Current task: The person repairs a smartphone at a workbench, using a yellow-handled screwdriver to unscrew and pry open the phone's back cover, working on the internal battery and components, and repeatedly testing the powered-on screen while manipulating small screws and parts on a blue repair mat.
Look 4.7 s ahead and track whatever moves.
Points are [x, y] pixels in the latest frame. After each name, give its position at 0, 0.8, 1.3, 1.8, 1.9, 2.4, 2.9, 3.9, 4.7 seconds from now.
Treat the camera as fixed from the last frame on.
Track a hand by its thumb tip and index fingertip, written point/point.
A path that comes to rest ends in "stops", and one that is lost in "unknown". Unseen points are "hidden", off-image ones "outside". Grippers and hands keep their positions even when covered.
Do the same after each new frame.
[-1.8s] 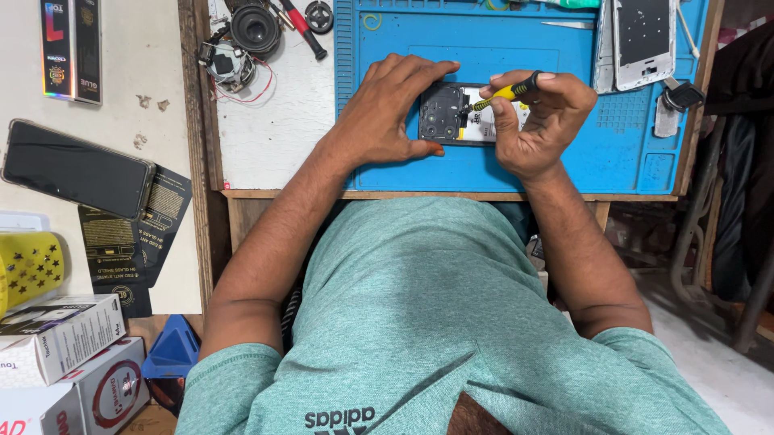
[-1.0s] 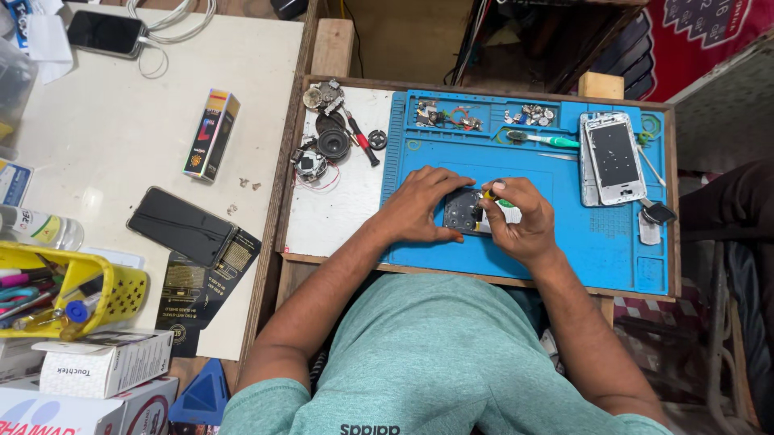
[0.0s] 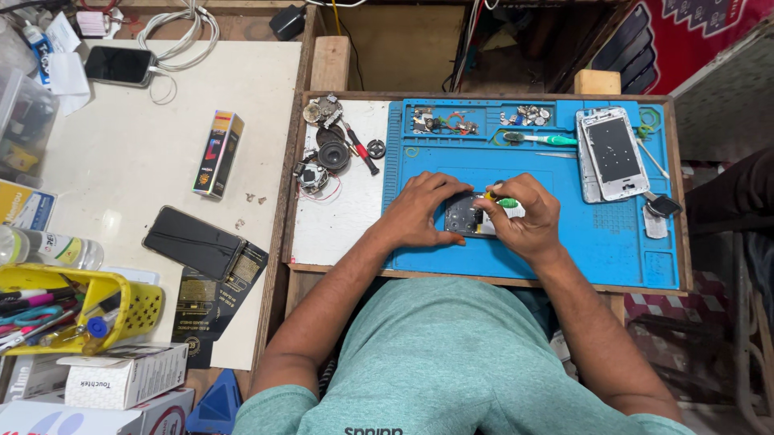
yellow and black screwdriver: [489, 196] [488, 206] [488, 203] [488, 206] [486, 204] [485, 204] [486, 202] [491, 203] [549, 197]
black smartphone with exposed battery: [486, 216] [493, 219] [492, 219] [489, 219] [490, 219] [486, 219] [486, 216] [488, 219] [503, 221]
left hand: [458, 247]/[470, 189] [464, 254]/[472, 196] [475, 234]/[486, 188] [472, 234]/[480, 202] [474, 232]/[478, 205] [471, 230]/[472, 210] [473, 227]/[471, 211] [473, 229]/[473, 213] [465, 196]/[460, 187]
right hand: [475, 204]/[498, 188] [477, 220]/[500, 199] [486, 205]/[502, 192] [492, 209]/[505, 194] [480, 219]/[503, 198] [485, 205]/[500, 188] [475, 221]/[500, 193] [490, 207]/[509, 190] [547, 200]/[585, 190]

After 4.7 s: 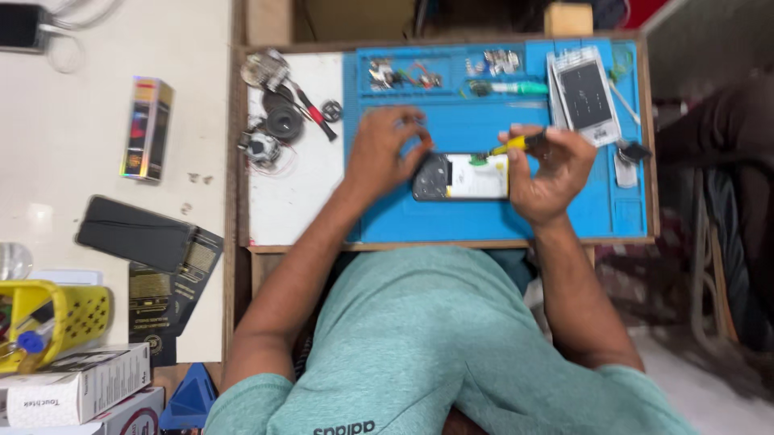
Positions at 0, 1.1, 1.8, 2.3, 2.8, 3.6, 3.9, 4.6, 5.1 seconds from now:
yellow and black screwdriver: [514, 144] [524, 138] [468, 162] [455, 173] [457, 184] [456, 180] [445, 182] [452, 184] [444, 185]
left hand: [427, 150]/[421, 141] [400, 102]/[398, 106] [426, 196]/[435, 141] [425, 201]/[433, 145] [428, 209]/[434, 152] [433, 214]/[434, 157] [437, 200]/[440, 169] [437, 211]/[443, 155] [434, 208]/[434, 166]
right hand: [512, 147]/[551, 133] [519, 139]/[555, 126] [466, 165]/[489, 147] [444, 185]/[471, 163] [444, 194]/[470, 178] [446, 189]/[463, 173] [438, 198]/[459, 175] [448, 195]/[461, 177] [439, 202]/[459, 181]

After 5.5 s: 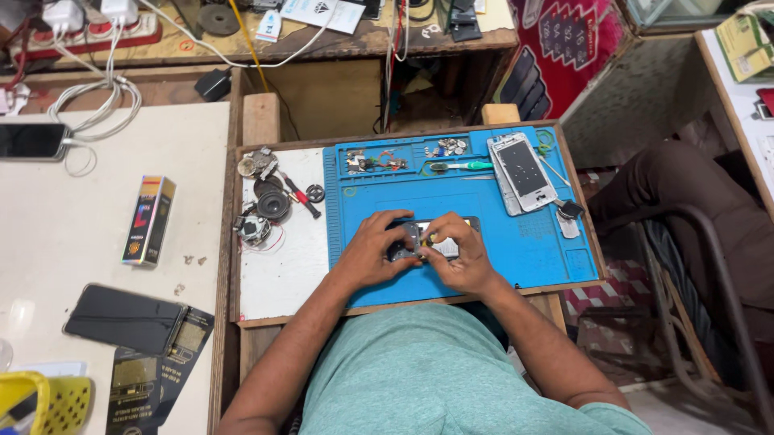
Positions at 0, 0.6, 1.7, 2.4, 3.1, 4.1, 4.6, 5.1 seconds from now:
yellow and black screwdriver: [428, 242] [429, 240] [431, 240] [434, 231] [446, 229] [485, 209] [488, 208] [481, 208]
left hand: [416, 265]/[407, 245] [424, 265]/[415, 248] [426, 264]/[412, 252] [426, 265]/[415, 250] [423, 257]/[421, 249] [407, 174]/[405, 168] [419, 172]/[415, 162] [416, 168]/[411, 162]
right hand: [424, 252]/[433, 237] [426, 256]/[439, 233] [429, 247]/[440, 226] [432, 239]/[443, 219] [445, 234]/[462, 216] [481, 214]/[505, 198] [483, 212]/[507, 195] [476, 212]/[498, 196]

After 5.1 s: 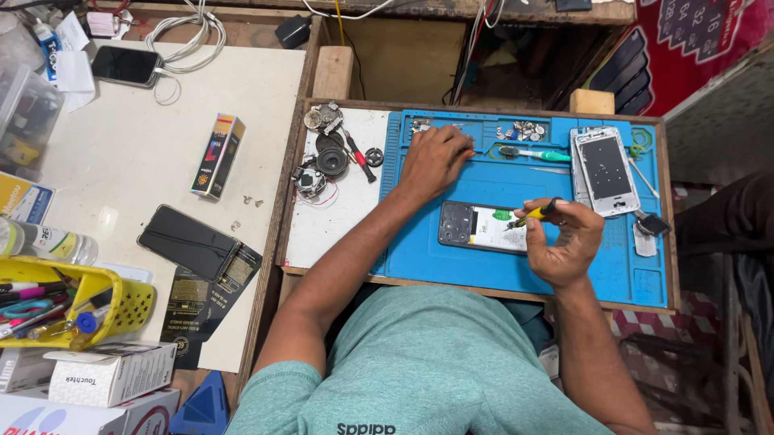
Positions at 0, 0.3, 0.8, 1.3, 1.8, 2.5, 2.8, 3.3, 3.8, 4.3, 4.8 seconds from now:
yellow and black screwdriver: [536, 214] [532, 213] [546, 191] [523, 195] [458, 210] [445, 215] [434, 219] [433, 226] [432, 233] [439, 231] [433, 223]
left hand: [473, 155]/[469, 147] [467, 186]/[461, 176] [449, 260]/[453, 203] [427, 251]/[452, 198] [423, 240]/[445, 192] [424, 244]/[443, 196] [427, 246]/[444, 200] [428, 253]/[445, 213] [427, 254]/[446, 216] [423, 264]/[449, 215] [420, 258]/[444, 209]
right hand: [529, 216]/[559, 204] [526, 216]/[555, 203] [556, 186]/[590, 168] [517, 196]/[570, 180] [451, 219]/[479, 202] [444, 224]/[463, 207] [429, 225]/[444, 212] [428, 235]/[439, 221] [434, 239]/[436, 225] [430, 240]/[445, 223] [432, 235]/[448, 210]

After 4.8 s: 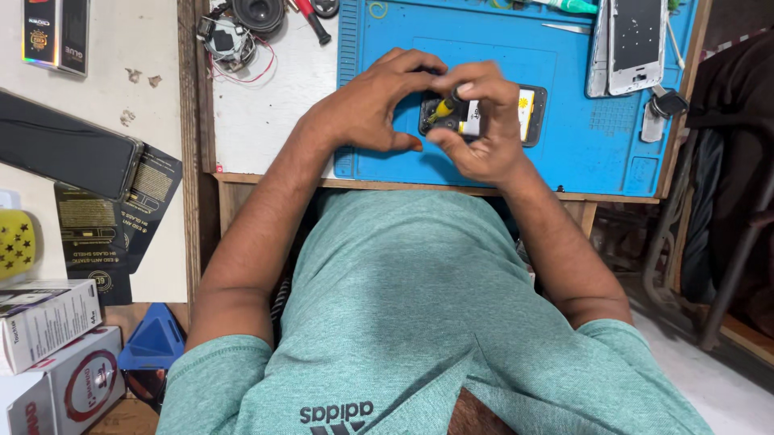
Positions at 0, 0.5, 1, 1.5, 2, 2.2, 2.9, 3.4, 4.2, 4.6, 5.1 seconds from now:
yellow and black screwdriver: [444, 109] [441, 108] [456, 102] [479, 98] [641, 101] [645, 100] [646, 91] [664, 87] [588, 87] [585, 86] [567, 95]
black smartphone with exposed battery: [483, 112] [482, 113] [481, 110] [476, 108] [491, 115] [491, 115] [497, 108] [488, 112] [469, 110] stops
left hand: [414, 151]/[449, 86] [419, 147]/[447, 85] [424, 141]/[439, 103] [425, 131]/[426, 120] [491, 17]/[491, 2] [501, 8]/outside [491, 88]/[495, 38] [475, 146]/[501, 73] [458, 145]/[474, 71] stops
right hand: [438, 125]/[468, 91] [445, 115]/[463, 86] [455, 113]/[483, 87] [478, 108]/[520, 85] [644, 105]/[692, 95] [647, 100]/[699, 90] [644, 89]/[704, 82] [657, 89]/[718, 84] [577, 91]/[629, 83] [576, 90]/[626, 81] [558, 104]/[599, 89]

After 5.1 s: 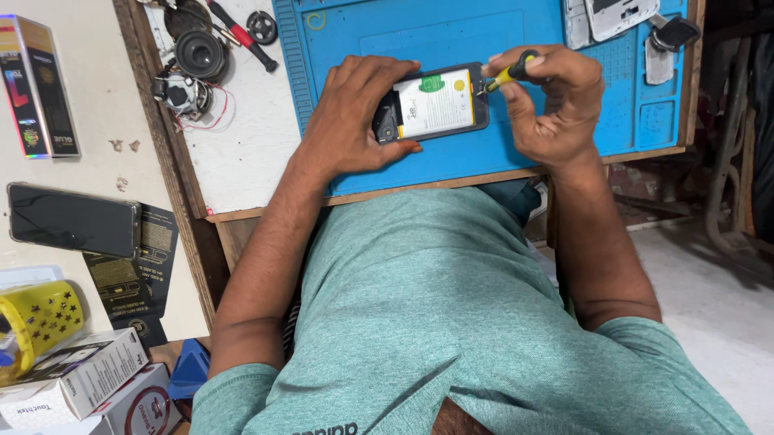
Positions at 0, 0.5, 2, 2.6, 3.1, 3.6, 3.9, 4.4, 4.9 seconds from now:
yellow and black screwdriver: [505, 76] [505, 57] [500, 79] [507, 77] [513, 80] [541, 80] [546, 76] [540, 74] [540, 74]
black smartphone with exposed battery: [429, 104] [430, 92] [417, 107] [417, 108] [416, 112] [421, 119] stops
left hand: [417, 151]/[413, 66] [421, 140]/[418, 64] [466, 120]/[470, 92] [469, 121]/[470, 95] [467, 118]/[472, 101] [394, 19]/[385, 10] [412, 6]/outside [416, 8]/outside outside
right hand: [500, 87]/[539, 62] [503, 61]/[541, 35] [491, 90]/[536, 57] [504, 80]/[542, 50] [510, 83]/[557, 58] [534, 86]/[592, 65] [539, 79]/[598, 55] [534, 76]/[586, 50] [534, 78]/[586, 53]

